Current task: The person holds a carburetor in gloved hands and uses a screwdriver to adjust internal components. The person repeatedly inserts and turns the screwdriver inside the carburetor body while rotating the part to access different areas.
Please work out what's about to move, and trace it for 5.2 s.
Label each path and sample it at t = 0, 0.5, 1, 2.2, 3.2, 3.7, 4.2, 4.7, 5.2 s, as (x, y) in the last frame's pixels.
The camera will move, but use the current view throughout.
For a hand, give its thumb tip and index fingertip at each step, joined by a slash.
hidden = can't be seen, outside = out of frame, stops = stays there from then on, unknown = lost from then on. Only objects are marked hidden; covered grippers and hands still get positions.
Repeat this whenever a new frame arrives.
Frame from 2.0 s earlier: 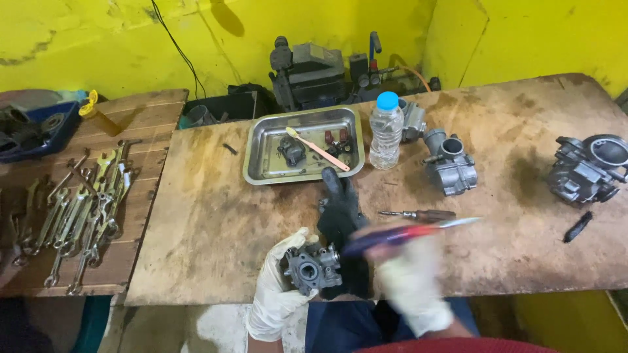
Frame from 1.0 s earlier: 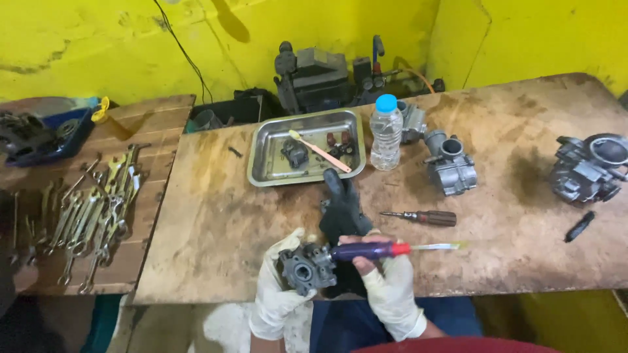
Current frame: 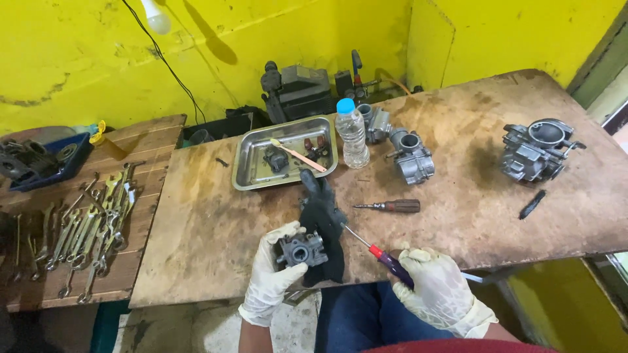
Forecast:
small grey carburetor body: (302, 252) (299, 240) (297, 235) stops
purple and red screwdriver: (378, 253) (377, 244) (368, 239) (362, 243) stops
left hand: (307, 265)/(292, 233) (302, 252)/(293, 226) (299, 246)/(293, 220) stops
right hand: (393, 276)/(404, 269) (398, 266)/(405, 259) (402, 260)/(392, 240) (396, 257)/(367, 234) (398, 260)/(366, 236) (393, 256)/(365, 233) (395, 258)/(365, 234) (398, 262)/(370, 236) (391, 258)/(373, 234)

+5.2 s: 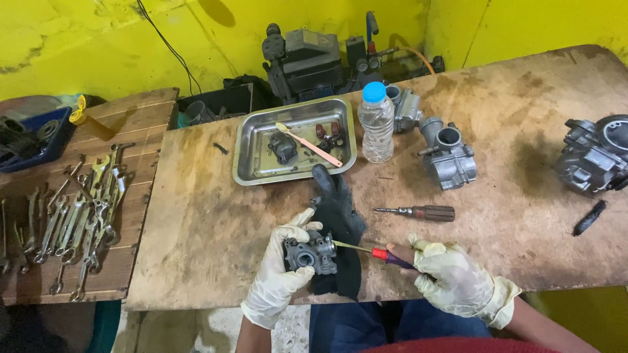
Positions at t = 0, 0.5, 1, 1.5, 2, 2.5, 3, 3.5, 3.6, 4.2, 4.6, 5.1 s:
small grey carburetor body: (310, 254) (311, 255) (310, 260) (310, 260) (303, 265) (306, 265) (307, 269) (308, 268) (308, 268) (309, 267) (308, 265) (308, 273)
purple and red screwdriver: (381, 254) (381, 256) (387, 256) (433, 235) (389, 247) (403, 247) (409, 247) (396, 230) (379, 237) (367, 240) (367, 237) (382, 254)
left hand: (314, 267)/(306, 241) (314, 267)/(306, 243) (313, 271)/(305, 248) (314, 271)/(305, 250) (312, 280)/(300, 256) (312, 281)/(299, 258) (313, 284)/(300, 260) (311, 283)/(300, 263) (311, 283)/(301, 262) (316, 282)/(306, 248) (314, 282)/(308, 236) (315, 290)/(315, 252)
right hand: (417, 273)/(398, 246) (410, 275)/(392, 246) (406, 276)/(422, 283) (401, 250)/(408, 232) (362, 250)/(367, 237) (368, 252)/(376, 240) (373, 248)/(378, 236) (404, 264)/(419, 261) (391, 267)/(404, 254) (384, 265)/(402, 264) (383, 269)/(403, 258) (402, 276)/(407, 269)

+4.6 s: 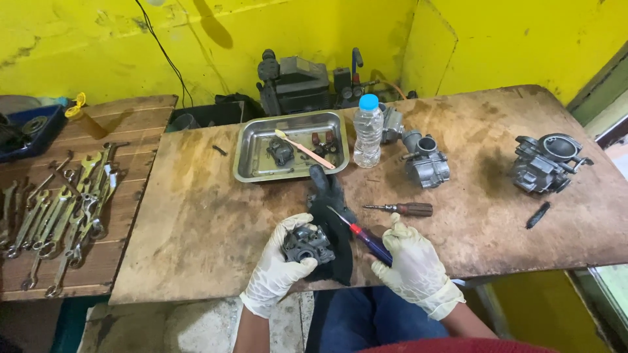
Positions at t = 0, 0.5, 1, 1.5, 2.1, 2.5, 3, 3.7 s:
purple and red screwdriver: (357, 230) (371, 242) (376, 255) (375, 259) (375, 261) (374, 258) (372, 220) hidden
left hand: (313, 260)/(309, 220) (317, 263)/(316, 233) (320, 262)/(319, 238) (322, 259)/(320, 238) (325, 259)/(325, 233) (324, 264)/(321, 234) (320, 264)/(314, 236) (317, 263)/(312, 233)
right hand: (371, 259)/(388, 249) (389, 260)/(393, 255) (397, 268)/(426, 278) (400, 274)/(388, 256) (399, 275)/(385, 259) (400, 275)/(394, 261) (393, 254)/(400, 246) (309, 200)/(319, 203)

